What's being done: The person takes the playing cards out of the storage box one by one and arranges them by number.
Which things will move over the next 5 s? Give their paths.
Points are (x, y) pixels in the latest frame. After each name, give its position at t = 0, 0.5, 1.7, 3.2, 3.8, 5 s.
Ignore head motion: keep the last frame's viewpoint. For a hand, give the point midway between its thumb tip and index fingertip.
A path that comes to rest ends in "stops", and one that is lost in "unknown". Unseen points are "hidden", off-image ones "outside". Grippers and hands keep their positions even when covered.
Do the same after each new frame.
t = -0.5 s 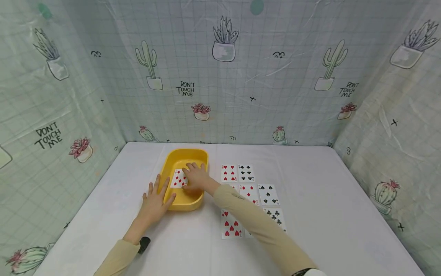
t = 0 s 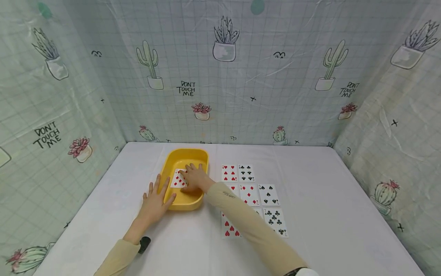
seven of diamonds playing card: (181, 179) (179, 179) (182, 176) (206, 185) (226, 193) (272, 218)
right hand: (178, 181) (179, 182) (181, 178) (207, 186) (226, 194) (273, 218)

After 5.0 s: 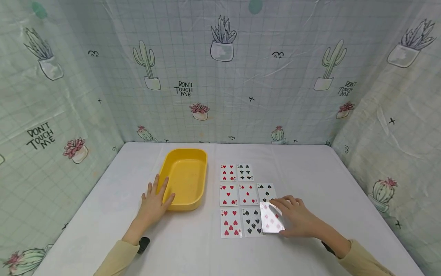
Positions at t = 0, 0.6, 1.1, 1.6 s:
seven of diamonds playing card: (272, 218) (293, 219) (298, 220) (298, 221)
right hand: (273, 218) (295, 220) (300, 220) (299, 222)

